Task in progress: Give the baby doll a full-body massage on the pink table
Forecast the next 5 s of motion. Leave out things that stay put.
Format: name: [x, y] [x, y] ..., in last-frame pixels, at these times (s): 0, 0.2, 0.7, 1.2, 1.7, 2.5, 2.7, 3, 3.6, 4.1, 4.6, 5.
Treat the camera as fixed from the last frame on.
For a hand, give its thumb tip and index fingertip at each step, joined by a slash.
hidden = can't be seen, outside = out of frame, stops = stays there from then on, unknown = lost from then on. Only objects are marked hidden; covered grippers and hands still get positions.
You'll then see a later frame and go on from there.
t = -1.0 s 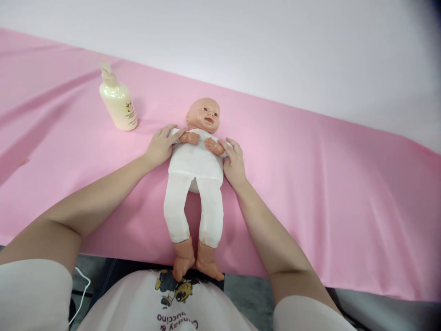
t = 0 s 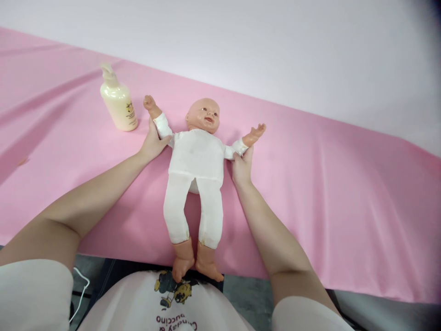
left hand: [171, 136]/[156, 111] [173, 137]/[171, 114] [170, 144]/[180, 125] [169, 144]/[181, 126] [172, 136]/[167, 119] [176, 139]/[170, 114] [173, 143]/[178, 120] [170, 144]/[182, 126] [174, 139]/[167, 122] [172, 137]/[168, 120] [171, 143]/[183, 127] [171, 144]/[183, 128]
right hand: [230, 149]/[254, 130] [231, 150]/[242, 130] [229, 156]/[222, 139] [229, 155]/[222, 139] [234, 151]/[251, 132] [229, 151]/[245, 132] [226, 154]/[229, 136] [226, 157]/[221, 139] [230, 150]/[252, 131] [231, 151]/[249, 133] [226, 157]/[220, 142] [226, 157]/[219, 143]

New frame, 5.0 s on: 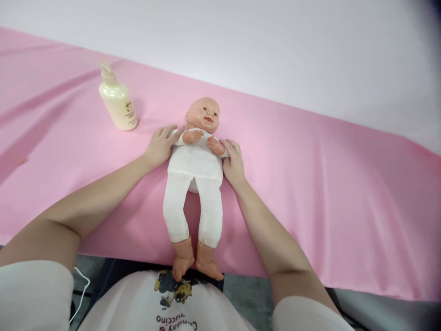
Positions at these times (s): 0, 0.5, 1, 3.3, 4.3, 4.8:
left hand: [171, 143]/[183, 128] [174, 134]/[161, 109] [173, 134]/[152, 107] [172, 140]/[167, 110] [174, 137]/[169, 114] [171, 134]/[168, 119]
right hand: [226, 156]/[219, 142] [231, 151]/[247, 134] [234, 151]/[265, 137] [230, 150]/[239, 132] [240, 148]/[250, 130] [240, 148]/[249, 138]

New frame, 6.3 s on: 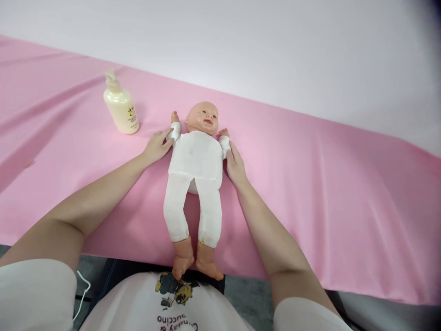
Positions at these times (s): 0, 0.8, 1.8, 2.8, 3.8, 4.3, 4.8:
left hand: [173, 139]/[174, 130] [173, 143]/[173, 137] [170, 149]/[168, 147] [172, 138]/[172, 130] [173, 138]/[175, 137] [173, 139]/[176, 135] unknown
right hand: [227, 149]/[227, 140] [230, 153]/[228, 147] [229, 166]/[234, 165] [229, 150]/[233, 138] [225, 151]/[224, 139] [224, 152]/[225, 138] unknown

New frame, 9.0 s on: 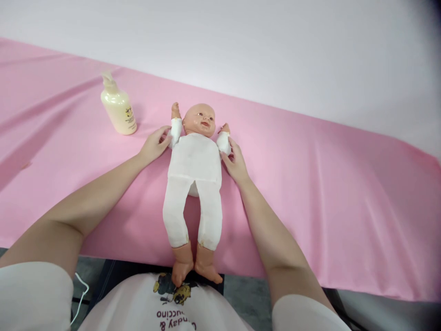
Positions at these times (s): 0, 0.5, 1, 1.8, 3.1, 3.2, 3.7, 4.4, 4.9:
left hand: [172, 138]/[174, 130] [173, 140]/[172, 137] [173, 141]/[175, 133] [173, 146]/[174, 136] [172, 144]/[169, 131] [172, 141]/[165, 129] [172, 139]/[173, 130] [174, 145]/[173, 127] [172, 148]/[173, 132]
right hand: [221, 153]/[227, 137] [221, 151]/[222, 140] [222, 154]/[230, 135] [227, 158]/[228, 149] [228, 155]/[230, 142] [230, 150]/[239, 135] [227, 151]/[227, 139] [222, 157]/[233, 135] [225, 159]/[232, 145]

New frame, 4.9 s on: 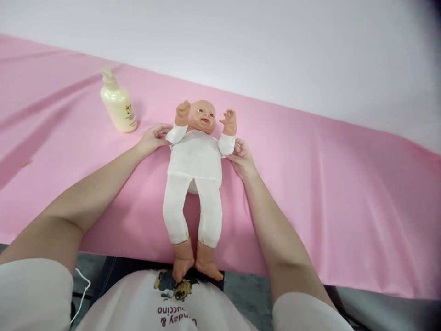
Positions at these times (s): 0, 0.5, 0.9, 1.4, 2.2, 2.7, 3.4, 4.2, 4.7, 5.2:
left hand: [173, 145]/[173, 129] [173, 148]/[171, 142] [170, 151]/[163, 150] [173, 145]/[170, 135] [172, 138]/[173, 125] [174, 142]/[173, 123] [171, 148]/[168, 146] [176, 152]/[163, 151] [171, 148]/[168, 141] [171, 140]/[165, 125]
right hand: [225, 156]/[233, 142] [226, 161]/[230, 156] [227, 166]/[231, 168] [226, 155]/[228, 149] [225, 149]/[227, 136] [225, 151]/[229, 136] [225, 158]/[231, 160] [228, 167]/[229, 167] [225, 161]/[224, 152] [230, 148]/[243, 133]

